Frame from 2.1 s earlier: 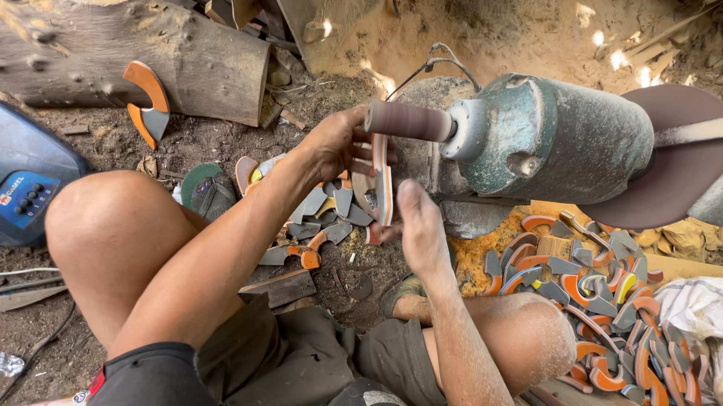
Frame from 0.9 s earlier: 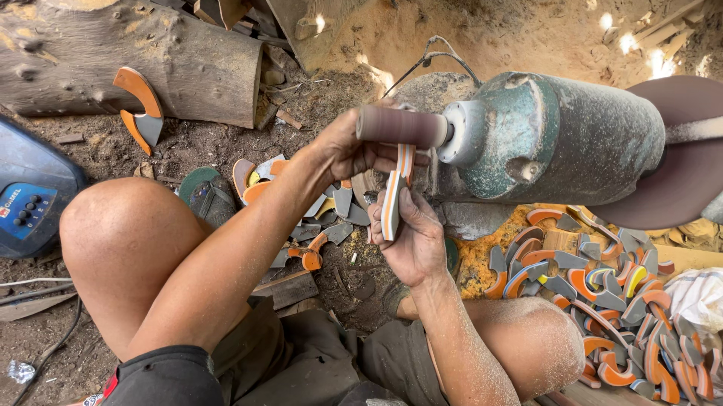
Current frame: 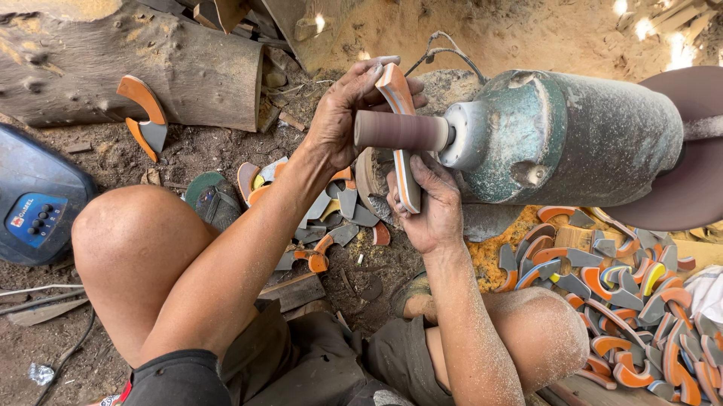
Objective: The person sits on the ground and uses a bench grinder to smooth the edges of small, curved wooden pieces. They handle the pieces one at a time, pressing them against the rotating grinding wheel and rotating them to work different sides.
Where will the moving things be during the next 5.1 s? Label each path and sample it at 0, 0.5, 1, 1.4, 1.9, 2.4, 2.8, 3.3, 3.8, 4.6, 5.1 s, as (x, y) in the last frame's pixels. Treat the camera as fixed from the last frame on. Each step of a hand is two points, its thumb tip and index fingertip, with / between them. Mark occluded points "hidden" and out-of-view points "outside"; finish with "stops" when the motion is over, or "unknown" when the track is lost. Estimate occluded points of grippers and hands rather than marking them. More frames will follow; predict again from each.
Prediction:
curved orange and gray wooden piece: (402, 138) (398, 167) (397, 203) (394, 196) (397, 193) (393, 199) (399, 145) (418, 114) (415, 112) (405, 127) (409, 113)
left hand: (375, 69)/(395, 58) (385, 96)/(394, 92) (391, 137)/(419, 148) (386, 139)/(412, 146) (396, 144)/(407, 140) (391, 157)/(404, 143) (380, 147)/(394, 149) (399, 116)/(410, 115) (400, 122)/(410, 116) (395, 146)/(400, 135) (409, 125)/(411, 103)
right hand: (421, 159)/(405, 154) (403, 188)/(389, 178) (393, 221)/(380, 208) (402, 205)/(380, 201) (410, 171)/(389, 196) (412, 189)/(381, 208) (375, 183)/(381, 195) (379, 154)/(386, 164) (377, 151)/(382, 162) (397, 172)/(410, 144) (401, 159)/(411, 149)

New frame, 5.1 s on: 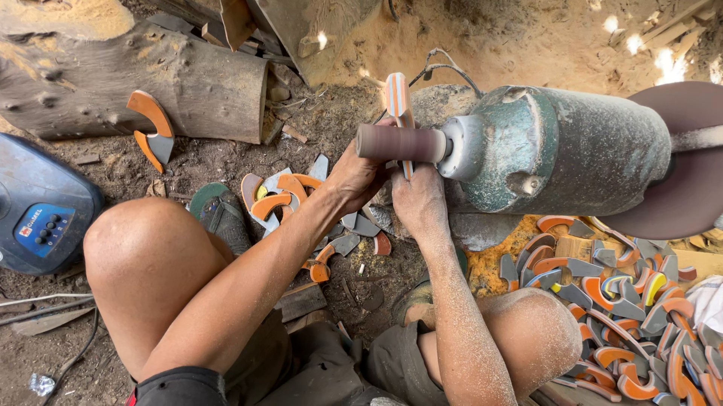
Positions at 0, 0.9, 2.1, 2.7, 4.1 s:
curved orange and gray wooden piece: (403, 126) (379, 177) (400, 155) (400, 158) (401, 178)
left hand: (403, 138)/(406, 117) (369, 171)/(378, 165) (397, 140)/(396, 114) (391, 136)/(395, 117) (392, 156)/(401, 143)
right hand: (397, 170)/(407, 161) (442, 183)/(413, 176) (378, 174)/(380, 181) (378, 179)/(383, 193) (377, 197)/(379, 215)

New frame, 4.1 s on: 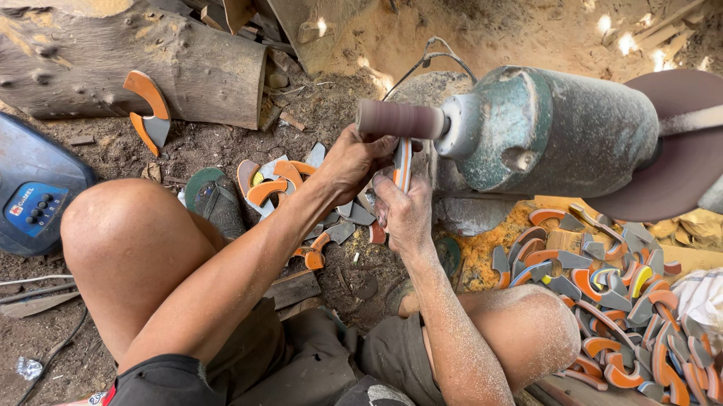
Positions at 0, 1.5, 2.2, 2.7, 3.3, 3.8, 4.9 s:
curved orange and gray wooden piece: (403, 164) (406, 171) (399, 157) (400, 172) (403, 185) (402, 162) (399, 189)
left hand: (395, 141)/(404, 130) (398, 148)/(412, 129) (394, 119)/(399, 105) (397, 136)/(400, 128) (392, 148)/(403, 134) (396, 124)/(401, 123) (401, 148)/(411, 126)
right hand: (379, 181)/(381, 199) (388, 198)/(391, 211) (387, 149)/(386, 159) (384, 167)/(383, 178) (412, 174)/(391, 179) (410, 145)/(394, 152) (406, 174)/(391, 183)

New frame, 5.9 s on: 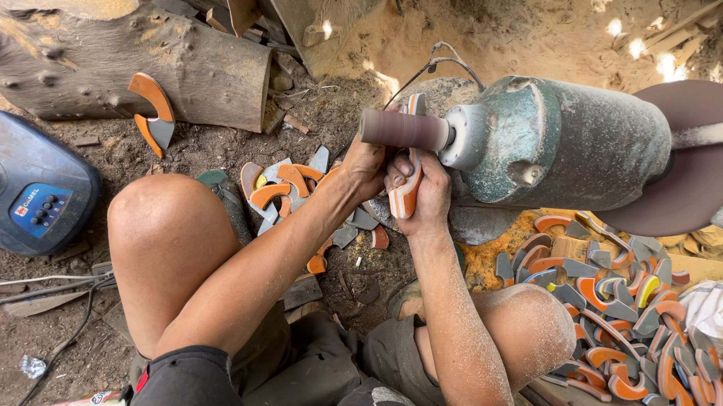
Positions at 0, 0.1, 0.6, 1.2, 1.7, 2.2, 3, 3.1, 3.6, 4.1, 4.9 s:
curved orange and gray wooden piece: (411, 160) (412, 160) (411, 199) (399, 192) (406, 163) (396, 199) (480, 230) (489, 233) (529, 248) stops
curved orange and gray wooden piece: (327, 244) (327, 244) (327, 244) (327, 244) (327, 244) (327, 244) (330, 242) (331, 244) (397, 245) (395, 197) (398, 184)
left hand: (396, 118)/(415, 125) (397, 116)/(418, 121) (400, 160)/(416, 138) (395, 150)/(404, 135) (399, 118)/(407, 102) (397, 153)/(407, 144) (331, 247)/(329, 231) (333, 247)/(330, 230) (377, 236)/(401, 218) (390, 169)/(401, 152) (397, 160)/(407, 145)
right hand: (421, 146)/(413, 153) (423, 146)/(412, 152) (425, 181)/(405, 185) (411, 179)/(395, 188) (417, 148)/(396, 150) (410, 182)/(389, 191) (606, 317)/(655, 333) (598, 308)/(624, 312) (385, 272)/(379, 260) (371, 212)/(373, 215) (375, 204)/(372, 207)

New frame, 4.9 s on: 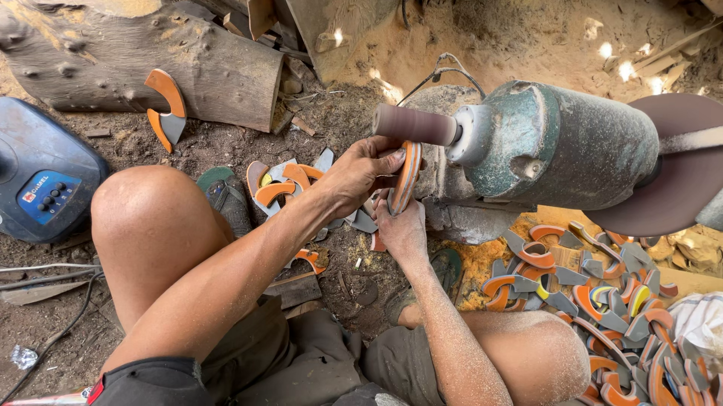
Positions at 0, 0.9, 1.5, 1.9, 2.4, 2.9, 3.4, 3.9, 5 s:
curved orange and gray wooden piece: (404, 180) (406, 178) (408, 138) (413, 120) (406, 158) (405, 185) (404, 192) (396, 185) (406, 148)
left hand: (404, 158)/(414, 144) (405, 149)/(418, 144) (401, 109)/(403, 112) (401, 94)/(405, 89) (402, 132)/(407, 129) (404, 151)/(413, 137) (413, 169)/(422, 149) (409, 153)/(416, 152) (403, 108)/(402, 114)
right hand: (380, 202)/(377, 205) (383, 207)/(382, 207) (397, 190)/(398, 191) (401, 171)/(400, 172) (394, 195)/(394, 200) (387, 208)/(386, 195) (362, 201)/(362, 198) (361, 199)/(357, 199) (377, 180)/(372, 192)

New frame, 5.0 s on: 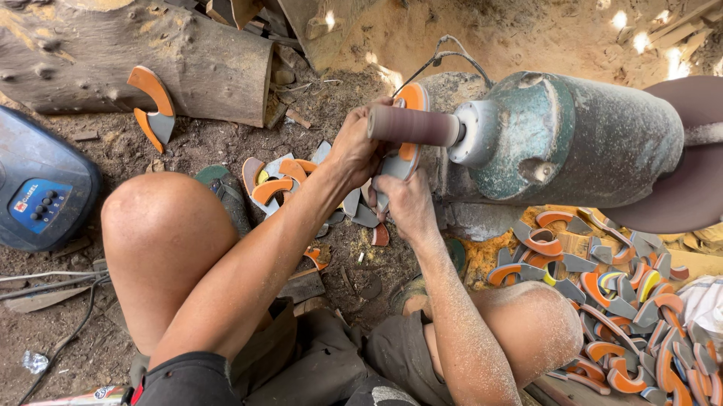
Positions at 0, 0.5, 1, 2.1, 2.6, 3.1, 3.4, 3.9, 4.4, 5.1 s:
curved orange and gray wooden piece: (404, 152) (405, 196) (395, 189) (403, 157) (405, 197) (419, 192) (422, 190) (422, 187) (415, 151) (424, 153)
left hand: (400, 105)/(399, 111) (409, 160)/(415, 149) (398, 143)/(400, 148) (398, 107)/(406, 109) (402, 156)/(412, 140) (401, 159)/(421, 138) (403, 162)/(420, 140) (405, 147)/(424, 134) (401, 95)/(410, 96) (411, 94)/(420, 87)
right hand: (375, 182)/(371, 194) (357, 210)/(354, 202) (345, 203)/(341, 200) (362, 178)/(360, 180) (364, 219)/(359, 221) (437, 207)/(430, 207) (441, 204)/(436, 205) (442, 191)/(434, 201) (435, 159)/(415, 170) (438, 160)/(422, 166)

